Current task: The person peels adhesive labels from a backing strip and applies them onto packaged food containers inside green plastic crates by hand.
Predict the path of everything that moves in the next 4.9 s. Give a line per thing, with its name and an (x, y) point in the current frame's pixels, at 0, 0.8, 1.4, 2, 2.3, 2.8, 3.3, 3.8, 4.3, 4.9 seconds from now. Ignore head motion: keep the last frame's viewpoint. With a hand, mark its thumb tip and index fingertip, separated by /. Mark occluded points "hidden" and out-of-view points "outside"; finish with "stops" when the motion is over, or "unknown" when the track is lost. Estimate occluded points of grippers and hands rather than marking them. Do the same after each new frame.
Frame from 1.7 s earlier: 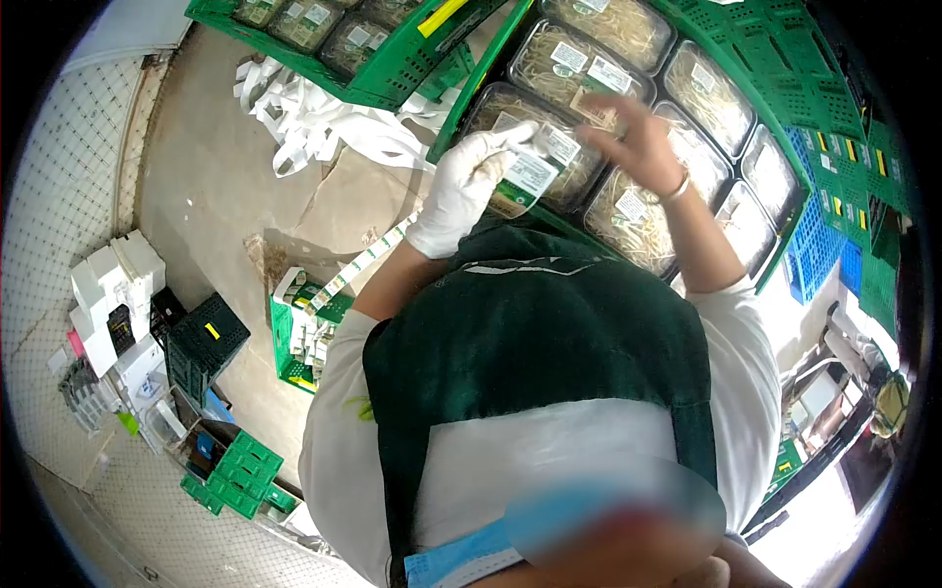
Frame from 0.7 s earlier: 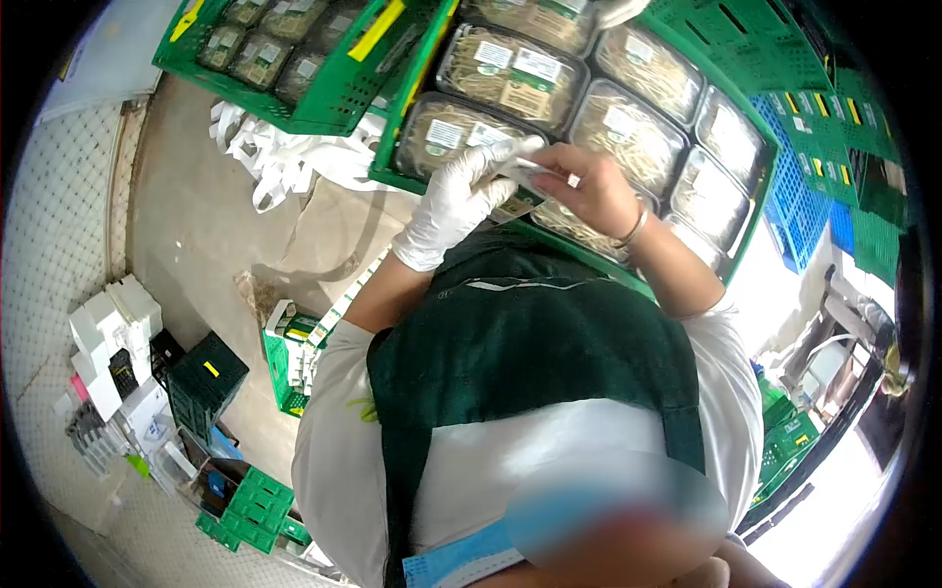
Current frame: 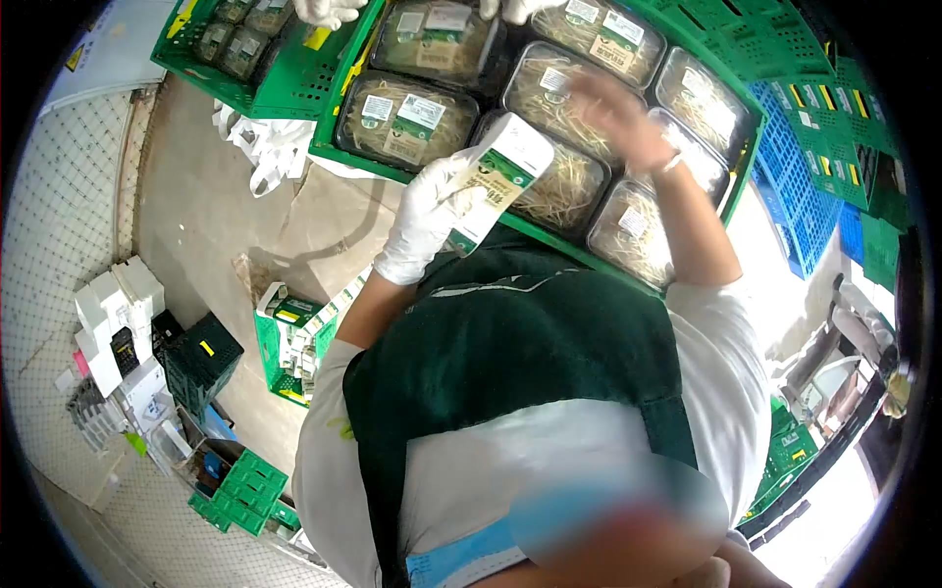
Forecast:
strip of green and white labels: (497, 179) (455, 210) (465, 223) (414, 243) (489, 283) (561, 292) (613, 327) (590, 286) (630, 287) (551, 233)
left hand: (471, 184)/(468, 165) (443, 219)/(446, 219) (450, 231)/(451, 218) (400, 251)/(405, 244) (474, 293)/(483, 264) (556, 295)/(558, 290) (621, 329)/(633, 309) (585, 293)/(585, 286) (637, 280)/(627, 268) (540, 256)/(545, 236)
right hand: (567, 109)/(568, 84) (604, 87)/(628, 50) (482, 229)/(485, 204) (554, 188)/(570, 158) (526, 283)/(534, 257) (677, 259)/(690, 247) (634, 323)/(633, 310) (699, 181)/(715, 160) (672, 265)/(676, 250) (676, 152)/(681, 121)

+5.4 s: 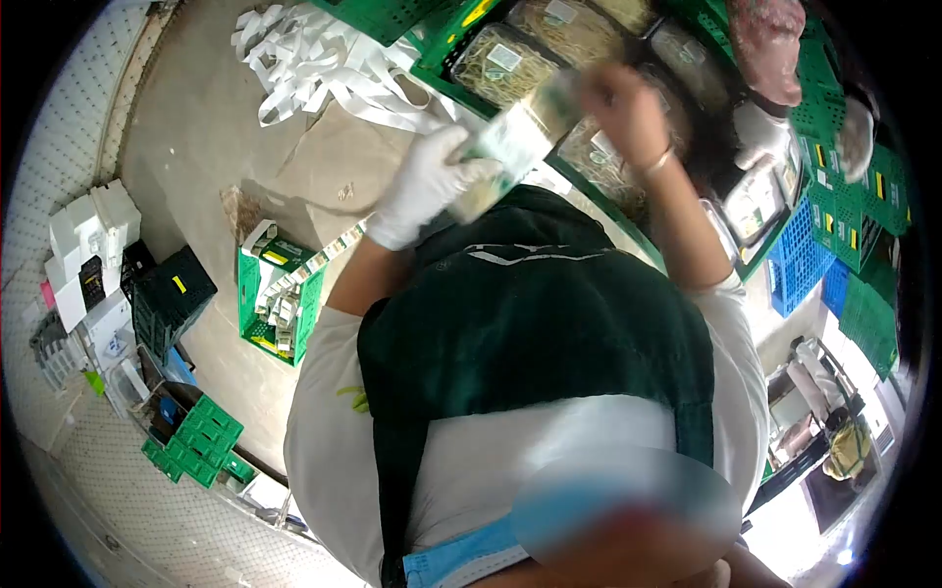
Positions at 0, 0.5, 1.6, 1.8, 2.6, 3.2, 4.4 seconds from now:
strip of green and white labels: (497, 159) (451, 137) (534, 102) (542, 95) (617, 142) (642, 151) (602, 208)
green and white adhesive label: (551, 106) (532, 79) (532, 79) (532, 79) (532, 79) (532, 79) hidden
green and white adhesive label: hidden hidden hidden (588, 24) (671, 0) hidden hidden
left hand: (494, 162)/(486, 160) (430, 142)/(436, 123) (540, 90)/(538, 85) (548, 98)/(545, 90) (630, 122)/(618, 120) (623, 160)/(624, 144) (586, 203)/(590, 195)
right hand: (576, 92)/(585, 86) (502, 102)/(506, 82) (556, 98)/(553, 83) (620, 18)/(616, 13) (657, 128)/(657, 122) (708, 106)/(703, 90) (702, 83)/(719, 64)

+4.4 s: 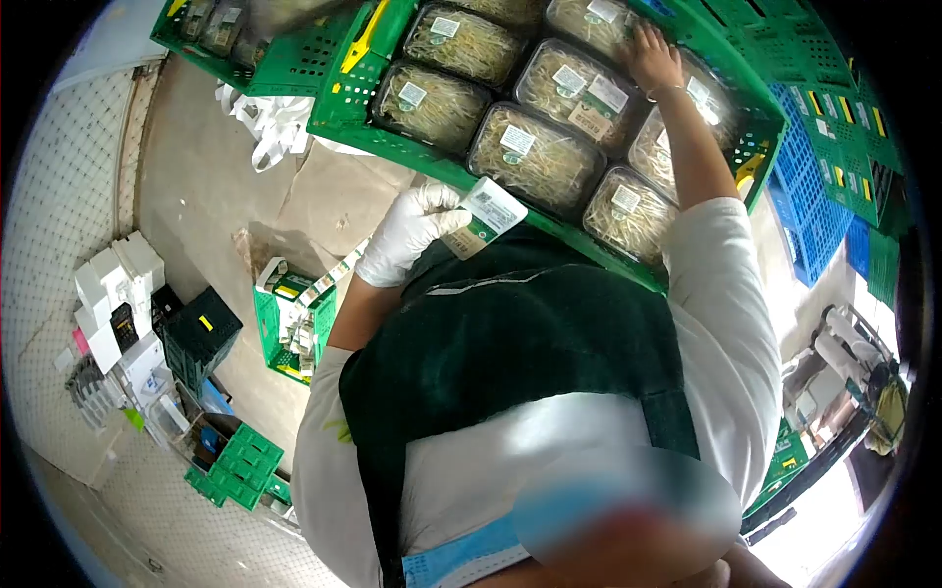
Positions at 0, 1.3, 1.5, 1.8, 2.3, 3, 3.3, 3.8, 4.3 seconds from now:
strip of green and white labels: (483, 218) (518, 237) (550, 243) (555, 215) (562, 200) (586, 221) (593, 238) (556, 210) (592, 223)
green and white adhesive label: hidden hidden (624, 196) (647, 226) (661, 246) (641, 231) stops
left hand: (461, 217)/(468, 207) (523, 224)/(528, 202) (553, 242)/(543, 233) (529, 218)/(534, 208) (534, 198)/(543, 186) (563, 223)/(573, 199) (614, 236)/(608, 214) (540, 212)/(543, 207) (603, 221)/(598, 217)
right hand: (620, 42)/(634, 15) (542, 221)/(551, 196) (651, 194)/(658, 184) (655, 226)/(662, 204) (669, 243)/(676, 227) (645, 237)/(645, 190) (612, 236)/(621, 219) (701, 173)/(728, 157) (630, 208)/(631, 194)

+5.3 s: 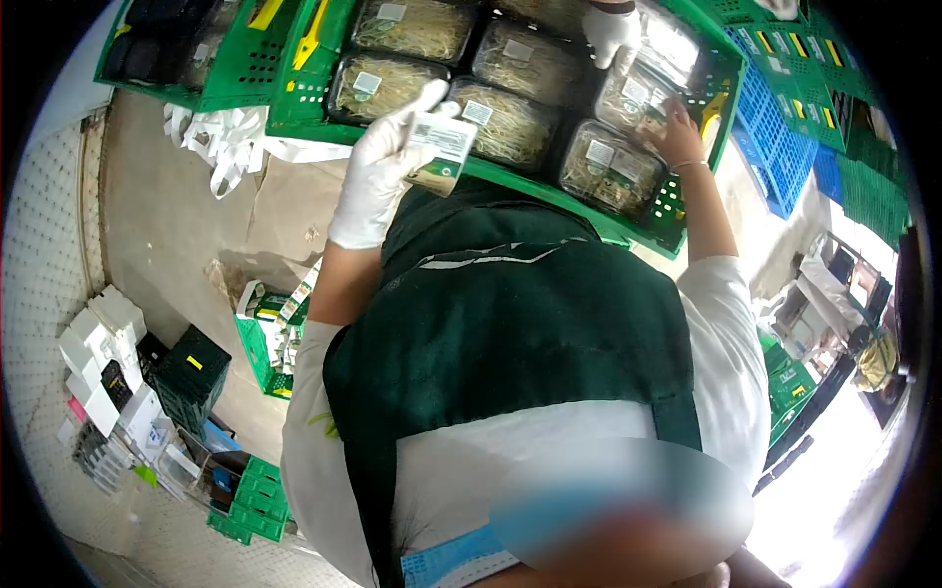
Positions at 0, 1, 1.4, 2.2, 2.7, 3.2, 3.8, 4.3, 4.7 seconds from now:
strip of green and white labels: (439, 153) (320, 179) (335, 155) (348, 127) (342, 121) (431, 118) (421, 126) (384, 117) (445, 161)
green and white adhesive label: hidden hidden (359, 108) (427, 27) stops
left hand: (436, 141)/(441, 103) (305, 195)/(308, 177) (330, 155)/(332, 156) (344, 123)/(345, 121) (335, 138)/(341, 132) (433, 100)/(423, 109) (403, 140)/(406, 129) (378, 113)/(379, 81) (444, 127)/(438, 135)
right hand: (649, 128)/(665, 98) (347, 113)/(355, 99) (362, 88)/(363, 74) (364, 115)/(359, 104) outside (465, 89)/(463, 70) (567, 16)/outside (434, 13)/outside (518, 62)/(521, 48)

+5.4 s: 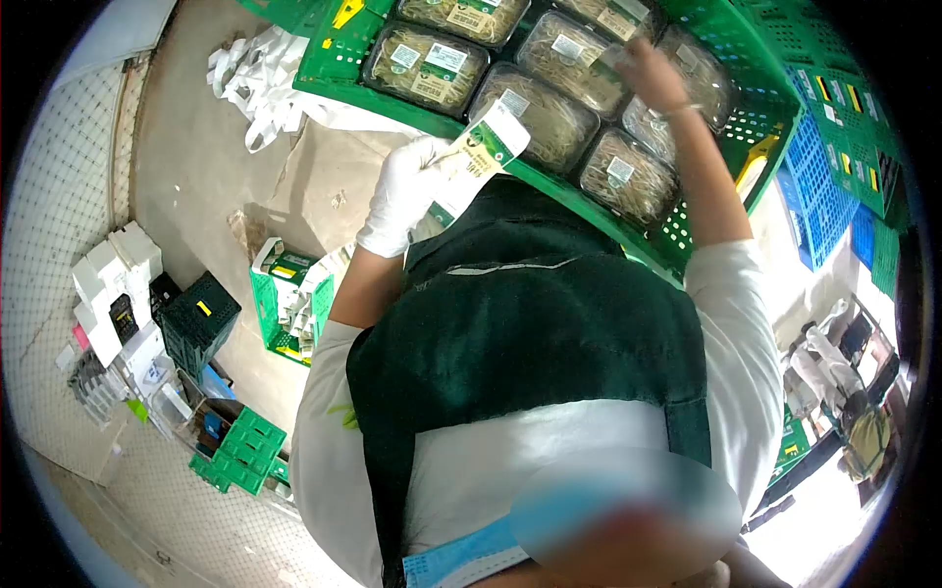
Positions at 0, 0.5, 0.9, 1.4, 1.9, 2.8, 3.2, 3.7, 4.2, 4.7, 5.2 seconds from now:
strip of green and white labels: (474, 162) (490, 183) (435, 176) (494, 164) (540, 180) (549, 192) (512, 160) (541, 157) (488, 135) (421, 136) (193, 210)
green and white adhesive label: hidden hidden (570, 105) (563, 112) (556, 119) (556, 119) (556, 119) (556, 119) (556, 119) (556, 119) hidden
green and white adhesive label: hidden hidden hidden hidden (675, 175) (660, 185) (653, 189) (653, 189) (653, 189) (653, 189) hidden
left hand: (460, 164)/(464, 157) (469, 189)/(473, 162) (420, 178)/(413, 178) (474, 179)/(476, 138) (536, 184)/(539, 174) (568, 179)/(559, 168) (494, 162)/(494, 154) (549, 148)/(547, 132) (469, 170)/(470, 160) (417, 145)/(419, 132) (188, 207)/(175, 169)
right hand: (618, 60)/(625, 46) (526, 172)/(527, 145) (576, 96)/(584, 78) (527, 167)/(528, 134) (688, 164)/(700, 150) (590, 173)/(592, 160) (687, 135)/(692, 116) (557, 163)/(563, 147) (708, 88)/(721, 67) (686, 140)/(703, 120) (526, 9)/outside

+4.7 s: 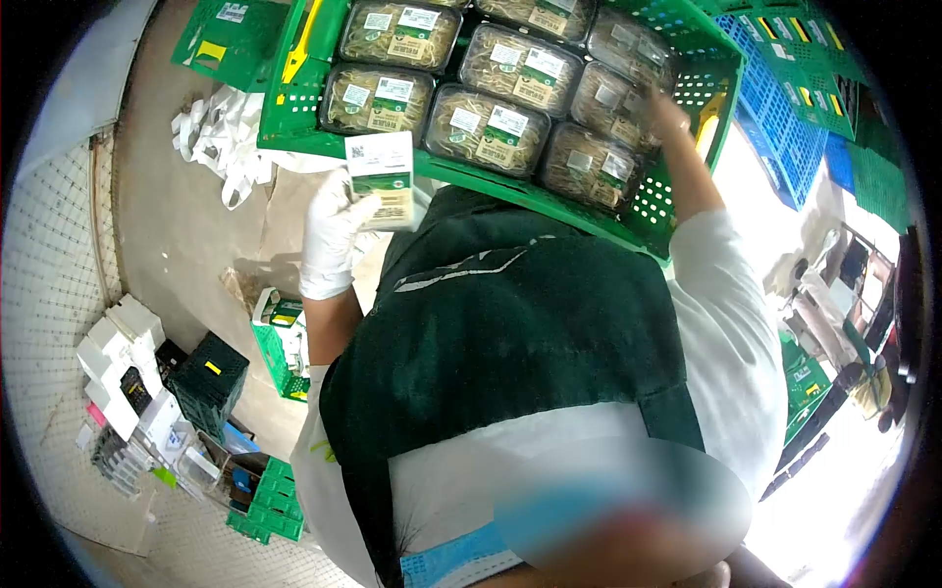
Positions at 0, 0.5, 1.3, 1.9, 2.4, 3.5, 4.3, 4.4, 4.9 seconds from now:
strip of green and white labels: (381, 179) (191, 280) (111, 258) (98, 166) (88, 159) (96, 167) stops
black tray of bean sprouts: hidden hidden (162, 43) (194, 22) (133, 44) (190, 27) stops
left hand: (379, 188)/(379, 175) (186, 278)/(166, 245) (106, 258)/(108, 249) (94, 158)/(99, 151) (85, 152)/(90, 146) (92, 162)/(98, 156) stops
right hand: (637, 117)/(650, 93) (455, 33)/(471, 6) (184, 97)/(169, 54) (215, 33)/outside (154, 30)/(141, 3) outside unknown

